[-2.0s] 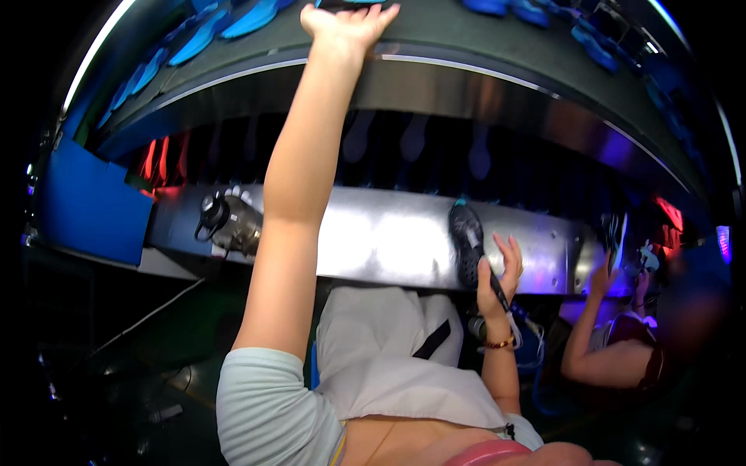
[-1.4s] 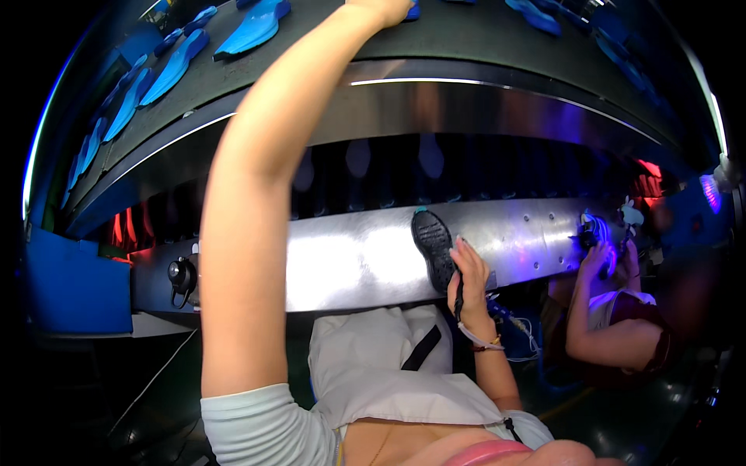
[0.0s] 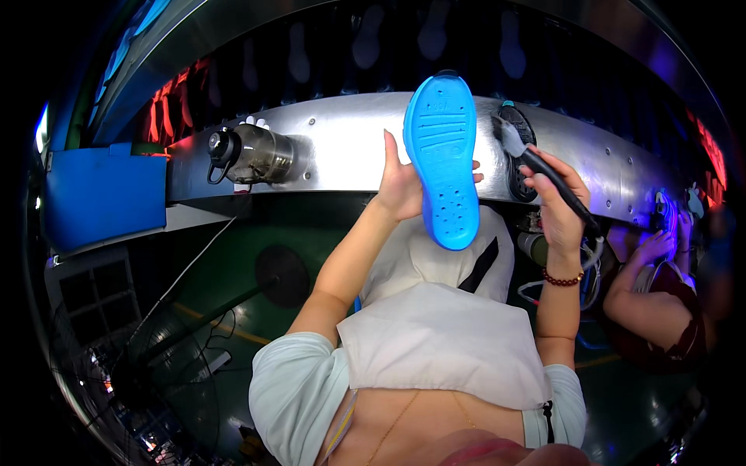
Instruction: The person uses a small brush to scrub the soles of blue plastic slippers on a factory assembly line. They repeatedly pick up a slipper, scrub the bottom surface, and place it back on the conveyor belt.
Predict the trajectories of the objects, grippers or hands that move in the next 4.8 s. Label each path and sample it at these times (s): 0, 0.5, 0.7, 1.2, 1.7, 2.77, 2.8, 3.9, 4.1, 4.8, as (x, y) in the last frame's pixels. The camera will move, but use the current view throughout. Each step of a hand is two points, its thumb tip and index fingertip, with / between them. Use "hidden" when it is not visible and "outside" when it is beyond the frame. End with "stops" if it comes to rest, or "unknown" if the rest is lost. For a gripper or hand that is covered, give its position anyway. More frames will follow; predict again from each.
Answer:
small black-handled brush with tube: (545, 174) (503, 139) (478, 164) (499, 188) (501, 198) (496, 218) (506, 227) (531, 236) (514, 203) (498, 255)
blue slipper sole: (444, 161) (459, 176) (456, 168) (457, 167) (418, 129) (475, 124) (482, 138) (455, 171) (441, 155) (428, 152)
left hand: (380, 134)/(464, 140) (408, 147)/(481, 153) (402, 143)/(457, 139) (400, 127)/(471, 133) (349, 127)/(443, 104) (423, 133)/(459, 129) (432, 137)/(466, 137) (393, 127)/(432, 144) (382, 116)/(452, 123) (370, 118)/(442, 111)
right hand: (534, 178)/(536, 152) (498, 140)/(493, 129) (466, 165)/(464, 149) (485, 194)/(475, 179) (490, 212)/(481, 192) (490, 224)/(481, 205) (494, 227)/(485, 208) (517, 247)/(510, 227) (508, 209)/(504, 191) (485, 242)/(478, 226)

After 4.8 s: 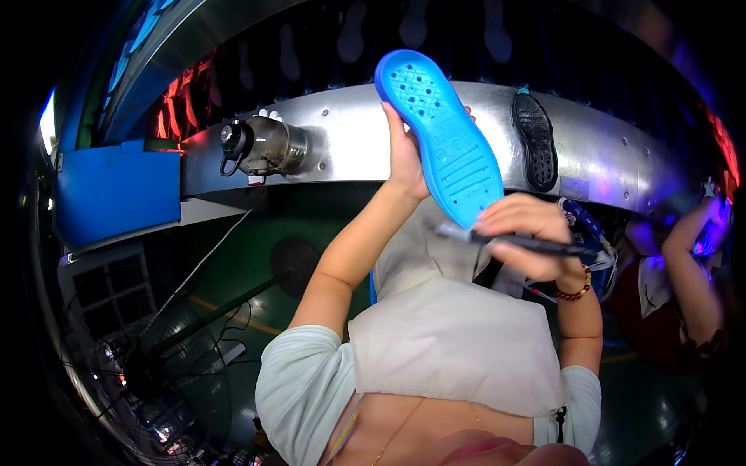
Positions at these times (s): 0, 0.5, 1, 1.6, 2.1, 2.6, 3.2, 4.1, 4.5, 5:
small black-handled brush with tube: (515, 242) (524, 188) (525, 184) (514, 232) (544, 222) (547, 204) (530, 174) (593, 176) (587, 170) (597, 169)
blue slipper sole: (442, 137) (468, 94) (471, 95) (509, 159) (494, 180) (478, 145) (476, 135) hidden hidden hidden
left hand: (381, 105)/(454, 96) (404, 106)/(464, 91) (413, 112)/(456, 97) (471, 128)/(493, 143) (478, 154)/(482, 171) (442, 126)/(465, 140) (446, 122)/(473, 125) unknown
right hand: (501, 229)/(495, 213) (522, 200)/(514, 183) (510, 206)/(503, 186) (507, 237)/(495, 225) (538, 226)/(525, 219) (547, 213)/(531, 195) (523, 163)/(520, 148) (585, 177)/(586, 159) (593, 173)/(590, 163) (602, 174)/(599, 162)

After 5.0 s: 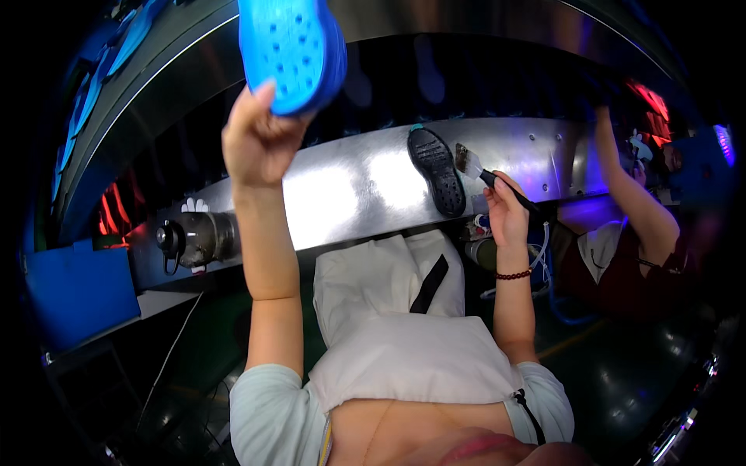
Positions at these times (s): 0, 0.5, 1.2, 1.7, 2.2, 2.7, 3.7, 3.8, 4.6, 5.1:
small black-handled brush with tube: (495, 181) (441, 170) (426, 189) (430, 232) (439, 253) (425, 215) (443, 251) (455, 248) (415, 273) (439, 239)
blue slipper sole: (291, 41) (392, 204) (383, 215) (345, 191) (307, 184) (339, 147) (396, 231) (386, 221) (358, 196) (353, 195)
left hand: (234, 99)/(269, 67) (340, 186)/(410, 181) (325, 192)/(394, 183) (284, 200)/(361, 162) (244, 207)/(323, 152) (303, 186)/(366, 153) (377, 213)/(394, 222) (354, 204)/(376, 212) (307, 171)/(365, 157) (289, 171)/(364, 147)
right hand: (500, 184)/(496, 173) (443, 168)/(436, 157) (409, 203)/(403, 190) (415, 232)/(407, 219) (433, 260)/(423, 250) (431, 212)/(420, 203) (444, 265)/(431, 253) (448, 259)/(435, 247) (402, 268)/(398, 263) (430, 245)/(425, 232)

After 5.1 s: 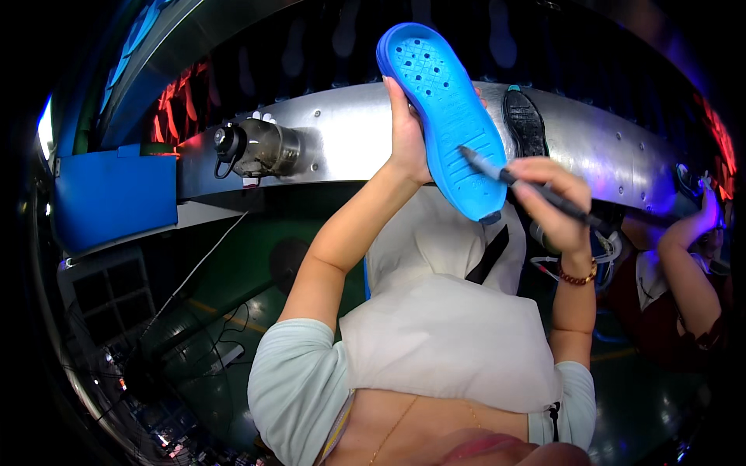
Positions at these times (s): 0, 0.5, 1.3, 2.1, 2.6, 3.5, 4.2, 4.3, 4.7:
small black-handled brush with tube: (530, 188) (508, 188) (502, 216) (548, 201) (540, 192) (502, 134) (540, 164) (552, 164) (507, 166)
blue slipper sole: (444, 122) (468, 88) (486, 75) (491, 168) (483, 143) (475, 137) (458, 129) (460, 133) (465, 133)
left hand: (380, 81)/(464, 77) (420, 96)/(473, 82) (423, 69)/(484, 69) (480, 141)/(489, 157) (461, 120)/(478, 133) (458, 126)/(478, 131) (417, 126)/(451, 127) (417, 126)/(453, 128) (431, 133)/(462, 134)
right hand: (519, 192)/(517, 175) (510, 194)/(505, 177) (492, 222)/(487, 206) (540, 212)/(529, 199) (536, 193)/(524, 182) (485, 133)/(498, 115) (570, 161)/(550, 154) (574, 160)/(554, 151) (496, 160)/(496, 149)

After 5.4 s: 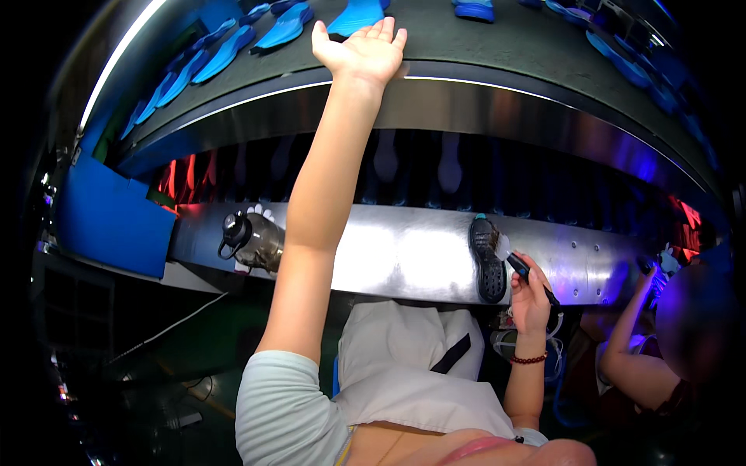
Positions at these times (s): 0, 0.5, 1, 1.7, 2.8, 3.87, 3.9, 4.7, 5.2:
small black-handled brush with tube: (523, 269) (523, 287) (532, 270) (489, 263) (471, 286) (478, 295) (475, 292) (494, 334) (495, 314)
blue slipper sole: (473, 9) (467, 3) (409, 94) (445, 279) (431, 262) (412, 226) (421, 222) (450, 295) (437, 280)
left hand: (319, 24)/(373, 22) (475, 20)/(468, 1) (339, 86)/(341, 67) (418, 258)/(462, 269) (383, 233)/(440, 231) (363, 226)/(430, 214) (371, 228)/(433, 217) (440, 276)/(447, 287) (401, 247)/(424, 261)
right hand: (533, 272)/(525, 255) (523, 286)/(524, 275) (536, 272)/(535, 264) (495, 265)/(492, 256) (464, 290)/(459, 280) (479, 305)/(474, 291) (479, 298)/(474, 283) (485, 340)/(476, 330) (490, 320)/(486, 308)

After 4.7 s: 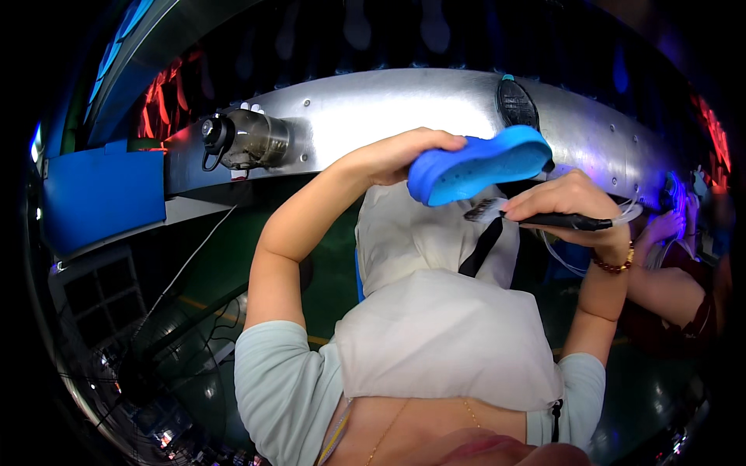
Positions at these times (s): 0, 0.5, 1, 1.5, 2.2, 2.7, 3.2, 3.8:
small black-handled brush with tube: (540, 218) (540, 191) (501, 205) (529, 185) (512, 184) (506, 207) (534, 205) (536, 181)
blue slipper sole: (480, 164) (462, 145) (444, 133) (423, 117) (463, 81) (473, 73) (495, 161) (484, 135)
left hand: (467, 137)/(476, 154) (411, 102)/(444, 122) (392, 91)/(466, 98) (355, 78)/(444, 68) (417, 82)/(461, 69) (421, 63)/(468, 63) (487, 127)/(497, 144) (452, 109)/(482, 125)
right hand: (528, 224)/(517, 211) (534, 198)/(529, 182) (489, 198)/(487, 187) (517, 190)/(517, 168) (507, 193)/(503, 171) (499, 215)/(493, 199) (522, 214)/(512, 199) (531, 179)/(520, 166)

